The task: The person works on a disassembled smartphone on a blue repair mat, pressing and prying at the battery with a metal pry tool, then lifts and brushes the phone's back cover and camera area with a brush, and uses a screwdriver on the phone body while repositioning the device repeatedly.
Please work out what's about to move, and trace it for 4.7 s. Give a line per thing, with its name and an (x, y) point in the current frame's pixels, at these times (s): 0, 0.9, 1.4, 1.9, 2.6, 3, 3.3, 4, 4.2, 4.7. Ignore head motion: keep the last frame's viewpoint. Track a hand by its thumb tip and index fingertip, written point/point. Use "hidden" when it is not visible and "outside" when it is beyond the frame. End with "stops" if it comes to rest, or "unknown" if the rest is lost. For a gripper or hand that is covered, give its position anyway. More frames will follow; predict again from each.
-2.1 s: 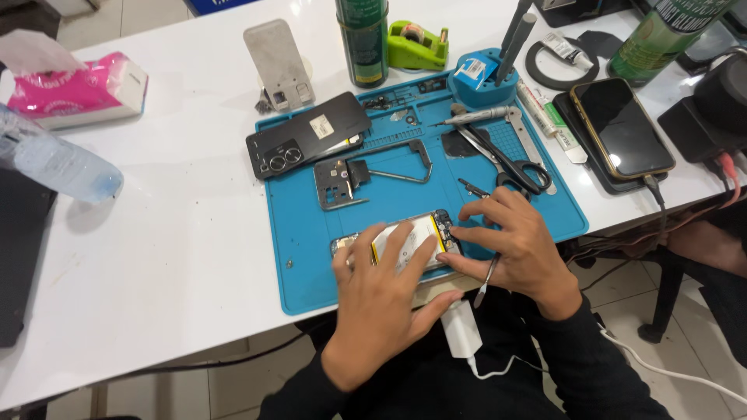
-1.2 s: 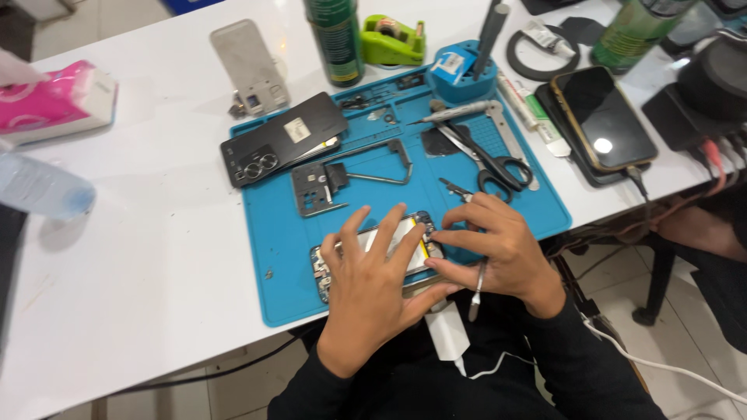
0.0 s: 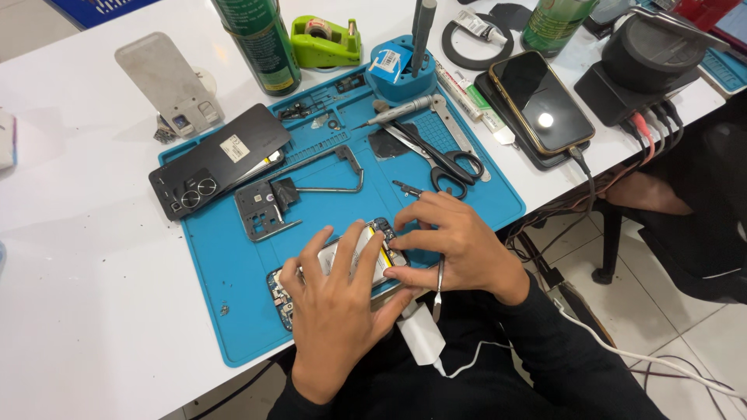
opened smartphone with exposed battery: (338, 271) (350, 274) (355, 274) (358, 271) stops
metal pry tool: (441, 274) (462, 271) (460, 271) (458, 270) (461, 271) (461, 272) (460, 273) (454, 266) stops
left hand: (409, 291)/(377, 240) (425, 289)/(376, 232) (431, 288)/(387, 232) (433, 286)/(391, 227) (439, 288)/(391, 224) (436, 286)/(389, 223) (438, 285)/(382, 221) stops
right hand: (392, 275)/(397, 248) (411, 267)/(409, 236) (413, 267)/(415, 238) (410, 268)/(408, 234) (411, 266)/(410, 233) (411, 270)/(411, 241) (412, 267)/(411, 238) (407, 263)/(409, 229) stops

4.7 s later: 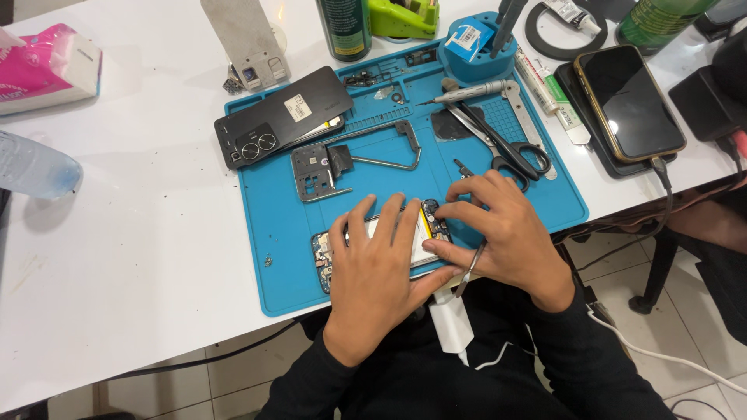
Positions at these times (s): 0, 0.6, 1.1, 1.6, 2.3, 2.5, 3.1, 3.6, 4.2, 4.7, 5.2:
metal pry tool: (475, 259) (476, 260) (504, 263) (532, 249) (498, 211) (495, 221) (488, 242) (489, 247) (489, 237) (485, 244) (471, 258)
small black speaker module: (465, 169) (465, 169) (465, 169) (465, 169) (468, 174) (467, 176) (447, 178) (446, 202) (444, 216) (438, 220) (436, 225)
left hand: (458, 273)/(412, 204) (458, 270)/(415, 204) (461, 273)/(409, 198) (290, 261)/(269, 237) (334, 273)/(322, 254) (403, 271)/(385, 234) (437, 275)/(406, 206) (437, 270)/(403, 204) (436, 269)/(409, 201) (436, 272)/(414, 204) (438, 272)/(408, 198)
right hand: (427, 251)/(441, 215) (428, 252)/(440, 212) (452, 234)/(462, 204) (488, 208)/(498, 191) (474, 188)/(483, 178) (474, 185)/(477, 176) (452, 201)/(435, 165) (438, 219)/(428, 179) (443, 216)/(432, 190) (440, 224)/(426, 200) (430, 242)/(415, 200)

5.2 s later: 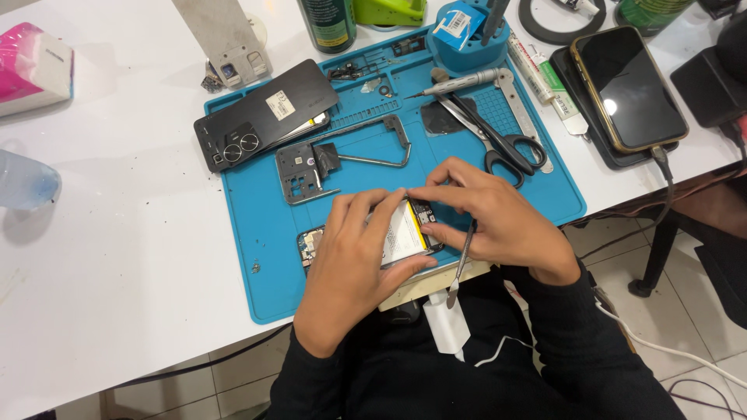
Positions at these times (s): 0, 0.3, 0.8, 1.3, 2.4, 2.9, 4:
metal pry tool: (466, 252) (464, 252) (471, 269) (461, 271) (445, 172) (417, 163) (443, 240)
thin metal side strip: (372, 161) (372, 161) (372, 161) (372, 161) (372, 161) (372, 161) (394, 258)
left hand: (432, 268)/(400, 193) (432, 267)/(404, 197) (419, 247)/(414, 201) (428, 233)/(411, 200) (432, 228)/(409, 193) (423, 230)/(419, 204) (370, 277)/(354, 266)
right hand: (423, 237)/(407, 194) (424, 239)/(413, 199) (447, 256)/(438, 238) (441, 259)/(453, 256) (439, 176)/(428, 162) (404, 173)/(410, 164) (444, 248)/(428, 235)

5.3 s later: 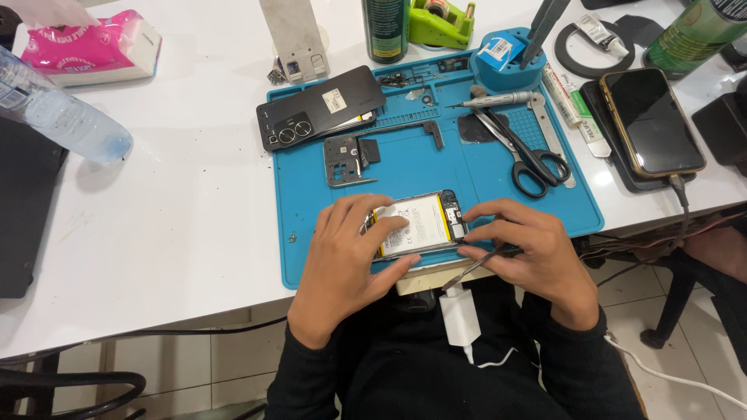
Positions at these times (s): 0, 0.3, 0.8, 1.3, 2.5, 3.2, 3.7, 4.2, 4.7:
left hand: (414, 260)/(401, 226) (413, 259)/(398, 213) (411, 247)/(398, 203) (414, 248)/(398, 203) (369, 184)/(353, 155) (356, 193)/(343, 172) (358, 194)/(348, 171) (357, 193)/(361, 132) (363, 186)/(367, 119)
right hand: (464, 256)/(467, 238) (468, 254)/(466, 240) (464, 250)/(467, 235) (450, 251)/(469, 239) (458, 243)/(471, 222) (461, 248)/(468, 226) (462, 248)/(470, 225) stops

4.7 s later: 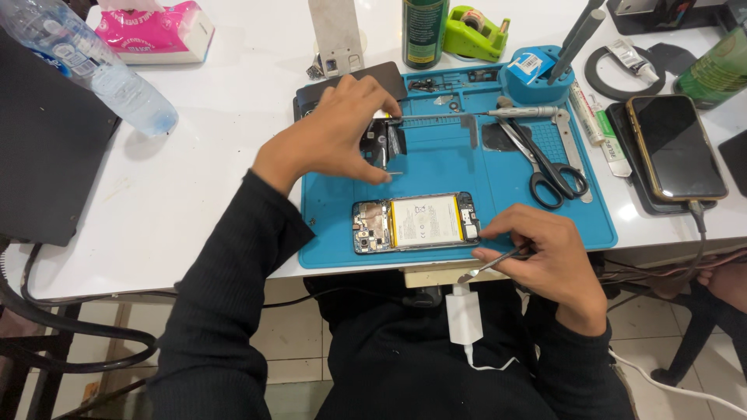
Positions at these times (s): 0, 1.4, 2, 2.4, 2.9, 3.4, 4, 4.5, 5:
opened smartphone with exposed battery: (416, 223) (419, 226) (419, 226) (421, 226) (423, 226) (420, 222) (423, 231) (432, 218) (428, 218)
metal pry tool: (503, 257) (499, 251) (498, 251) (499, 250) (499, 253) (487, 243) (510, 217) (546, 209) (528, 200)
small black speaker module: (468, 217) (472, 219) (472, 220) (474, 220) (475, 221) (473, 216) (485, 212) (497, 208) hidden
black inner frame cover: (381, 145) (380, 228) (379, 227) (385, 226) (395, 224) (384, 224) (388, 235) (385, 222) (385, 220)
left hand: (384, 182)/(396, 119) (394, 270)/(392, 201) (396, 266)/(378, 195) (397, 264)/(380, 201) (402, 263)/(380, 211) (395, 264)/(377, 201) (394, 224)/(386, 200) (366, 188)/(394, 188) (374, 187)/(401, 187)
right hand: (477, 257)/(487, 236) (476, 245)/(479, 212) (473, 246)/(479, 212) (475, 244)/(482, 209) (476, 252)/(485, 215) (465, 250)/(472, 182) (477, 193)/(470, 183) (498, 172)/(491, 165) (485, 180)/(476, 204)

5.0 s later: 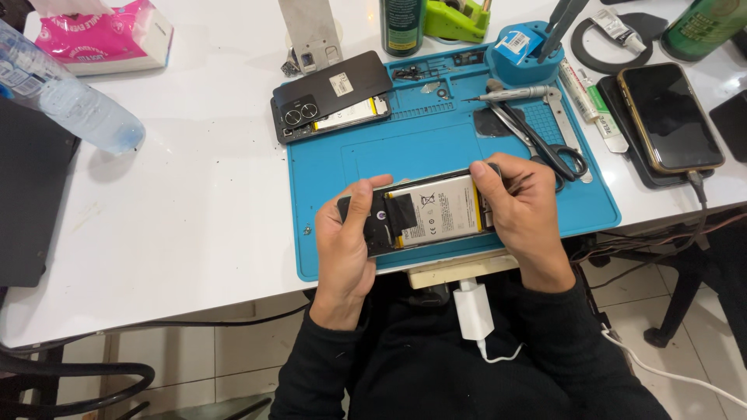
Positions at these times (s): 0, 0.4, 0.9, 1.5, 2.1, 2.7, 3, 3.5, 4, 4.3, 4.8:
opened smartphone with exposed battery: (420, 211) (419, 212) (419, 214) (421, 209) (418, 226) (418, 216) (416, 210) (415, 206) (424, 200) (440, 198) (428, 217)
metal pry tool: (522, 184) (519, 193) (521, 193) (533, 197) (526, 230) (525, 206) (534, 205) (535, 196) (526, 214) (563, 206) (516, 233)
small black speaker module: hidden hidden hidden hidden hidden hidden (483, 206) (488, 198) (494, 189) (508, 169) (490, 179)
black inner frame cover: (381, 220) (382, 225) (383, 227) (376, 215) (364, 230) (372, 223) (367, 216) (367, 212) (371, 211) (391, 226) (368, 258)
left hand: (363, 185)/(390, 182) (382, 192)/(397, 184) (378, 194)/(396, 190) (336, 190)/(383, 186) (390, 210)/(380, 224) (326, 197)/(377, 192) (317, 191)/(365, 181) (323, 187)/(359, 170) (415, 215)/(374, 169) (431, 287)/(346, 158) (407, 240)/(406, 218)
right hand: (476, 168)/(469, 193) (468, 167)/(469, 192) (465, 168)/(467, 189) (489, 161)/(481, 192) (448, 200)/(475, 218) (482, 176)/(474, 200) (493, 172)/(482, 208) (472, 185)/(461, 172) (447, 210)/(465, 143) (475, 192)/(503, 118) (462, 241)/(485, 141)

